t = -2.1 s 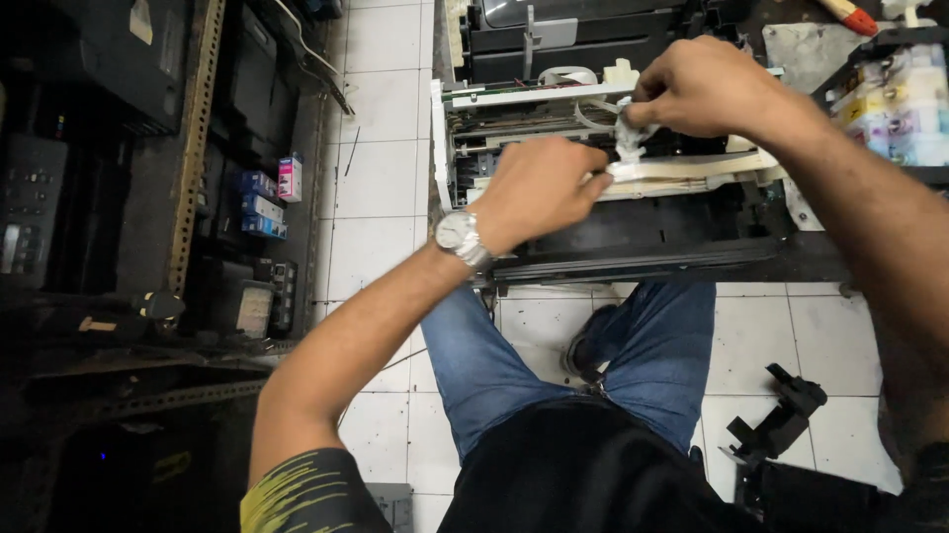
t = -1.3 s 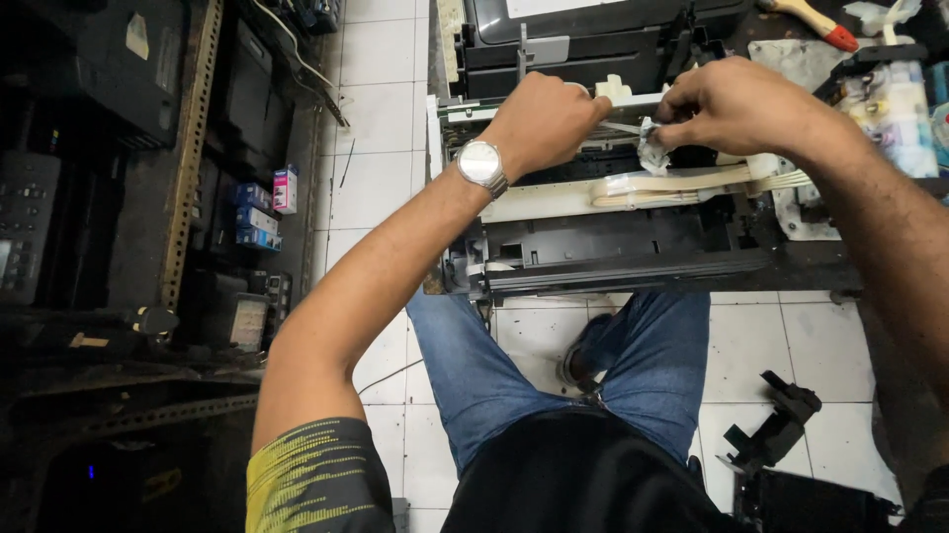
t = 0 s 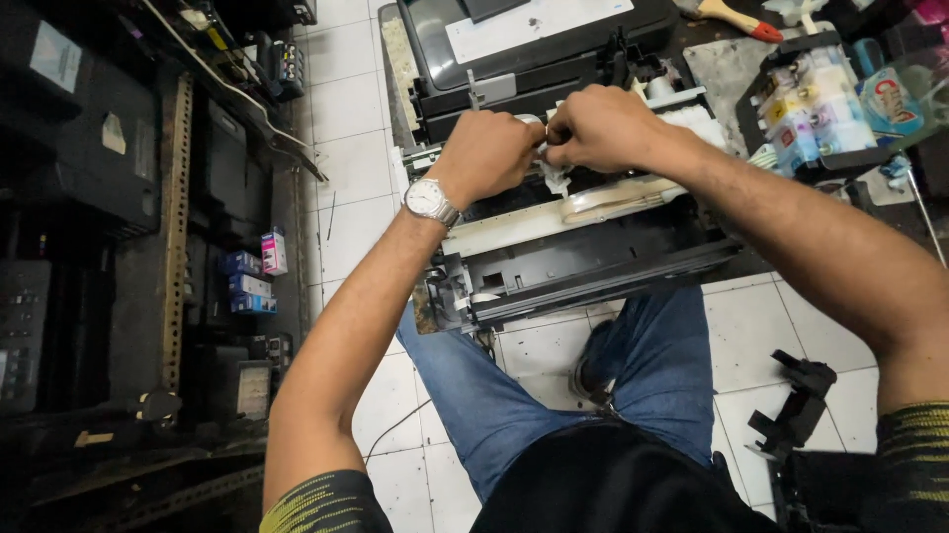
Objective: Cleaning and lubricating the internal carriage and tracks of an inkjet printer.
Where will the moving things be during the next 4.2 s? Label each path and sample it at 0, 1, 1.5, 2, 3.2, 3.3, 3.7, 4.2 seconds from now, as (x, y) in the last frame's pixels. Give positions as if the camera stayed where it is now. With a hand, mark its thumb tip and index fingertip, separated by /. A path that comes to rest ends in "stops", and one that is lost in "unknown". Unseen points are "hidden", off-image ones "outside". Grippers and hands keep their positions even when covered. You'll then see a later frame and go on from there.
crumpled white tissue: (553, 173) (684, 74) (634, 139) (642, 119) hidden hidden hidden hidden
white flat ribbon cable: (540, 150) (600, 147) (611, 146) (611, 150) (581, 147) (580, 146) (571, 144) (564, 151)
left hand: (522, 149)/(517, 151) (558, 160)/(536, 150) (586, 155)/(574, 151) (586, 160)/(580, 151) (532, 159)/(537, 154) (530, 163)/(540, 142) (529, 163)/(534, 144) (537, 171)/(531, 149)
right hand: (558, 159)/(571, 151) (707, 72)/(705, 60) (640, 140)/(646, 116) (641, 118)/(664, 113) (682, 98)/(697, 111) (684, 97)/(700, 107) (682, 100)/(686, 105) (607, 154)/(610, 123)

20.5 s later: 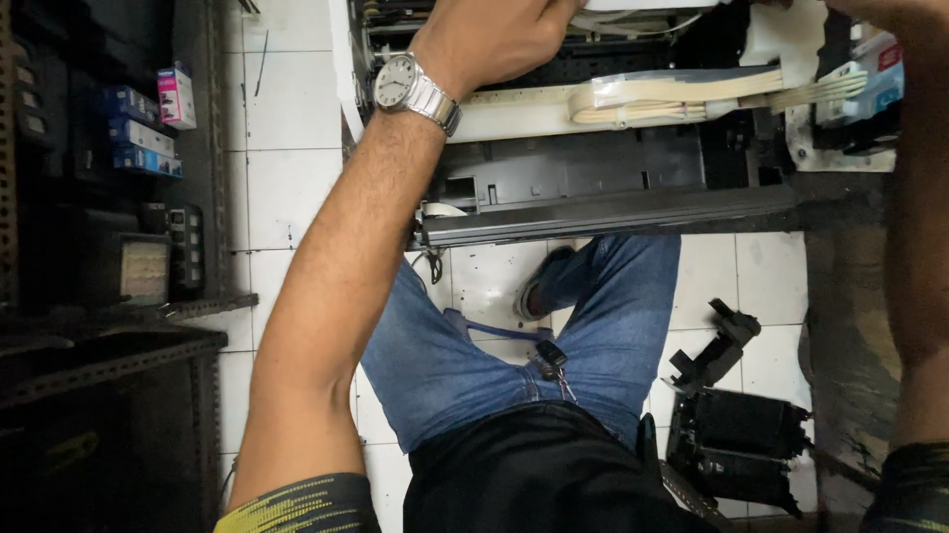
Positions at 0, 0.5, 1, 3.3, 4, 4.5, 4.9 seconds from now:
white flat ribbon cable: (630, 7) (638, 8) (631, 19) (626, 35) stops
white print head carriage: (786, 37) (786, 37) (786, 37) (786, 37) (749, 11) (650, 25) (567, 38)
left hand: outside/(559, 4) outside/(565, 1) outside/(550, 14) outside (322, 237)/(336, 210) (432, 303)/(435, 314) (417, 174)/(394, 138)

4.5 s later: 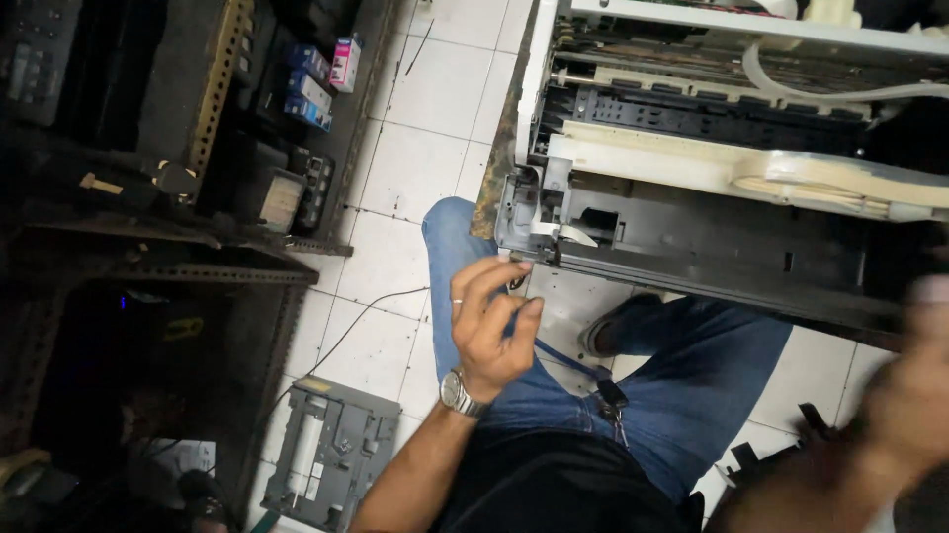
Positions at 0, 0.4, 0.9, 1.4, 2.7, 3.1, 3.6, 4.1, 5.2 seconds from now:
white print head carriage: (901, 83) (815, 64) stops
left hand: (537, 294)/(534, 305) (577, 172)/(565, 133) (599, 70)/(567, 66) (596, 79)/(566, 86) (585, 77)/(550, 85) (584, 71)/(551, 87) (584, 68)/(549, 81) (582, 72)/(556, 75) (595, 62)/outside
right hand: (908, 282)/(903, 259) (892, 312)/(860, 297) (893, 315)/(861, 306) outside (771, 224)/(778, 216) (769, 229)/(775, 225) (766, 231)/(772, 230) (758, 229)/(762, 233) (758, 220)/(769, 234)

